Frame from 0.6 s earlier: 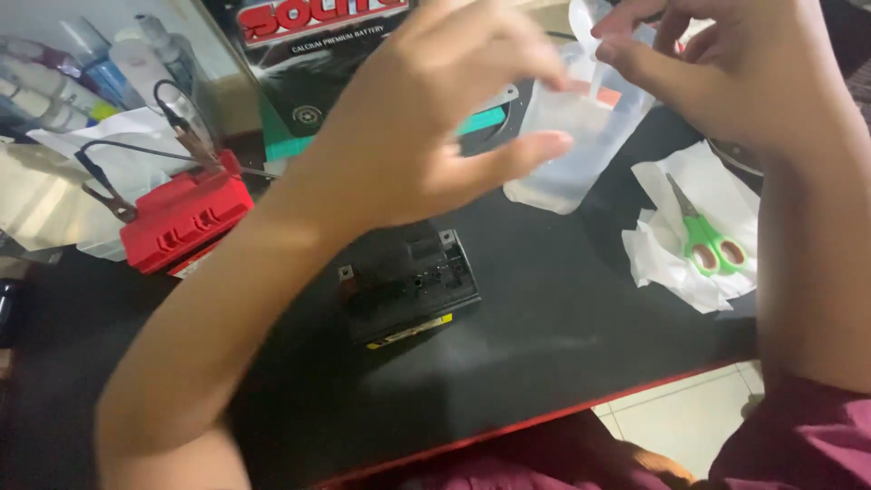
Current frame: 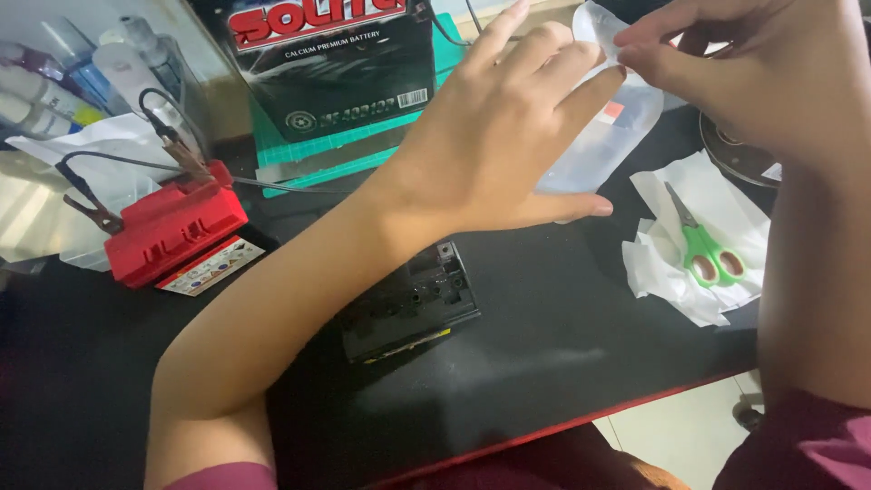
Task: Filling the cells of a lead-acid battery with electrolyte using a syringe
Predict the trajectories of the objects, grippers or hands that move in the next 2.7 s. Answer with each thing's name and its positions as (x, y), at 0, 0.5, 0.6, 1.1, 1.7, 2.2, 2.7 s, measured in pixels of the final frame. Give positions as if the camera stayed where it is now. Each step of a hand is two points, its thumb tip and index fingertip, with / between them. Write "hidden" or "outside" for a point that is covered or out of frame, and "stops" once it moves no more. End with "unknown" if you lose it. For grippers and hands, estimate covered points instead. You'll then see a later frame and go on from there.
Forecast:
small translucent plastic funnel: (600, 34) (596, 38) (595, 42) (598, 40) (598, 37) (615, 50) (600, 38)
left hand: (611, 208)/(603, 80) (619, 248)/(616, 84) (613, 242)/(615, 85) (648, 244)/(599, 85) (651, 220)/(608, 93) (655, 217)/(590, 137) (645, 212)/(596, 102)
right hand: (633, 38)/(632, 47) (613, 49)/(621, 60) (612, 49)/(620, 61) (618, 54)/(620, 66) (617, 52)/(608, 66) (653, 6)/(661, 56) (623, 37)/(622, 53)

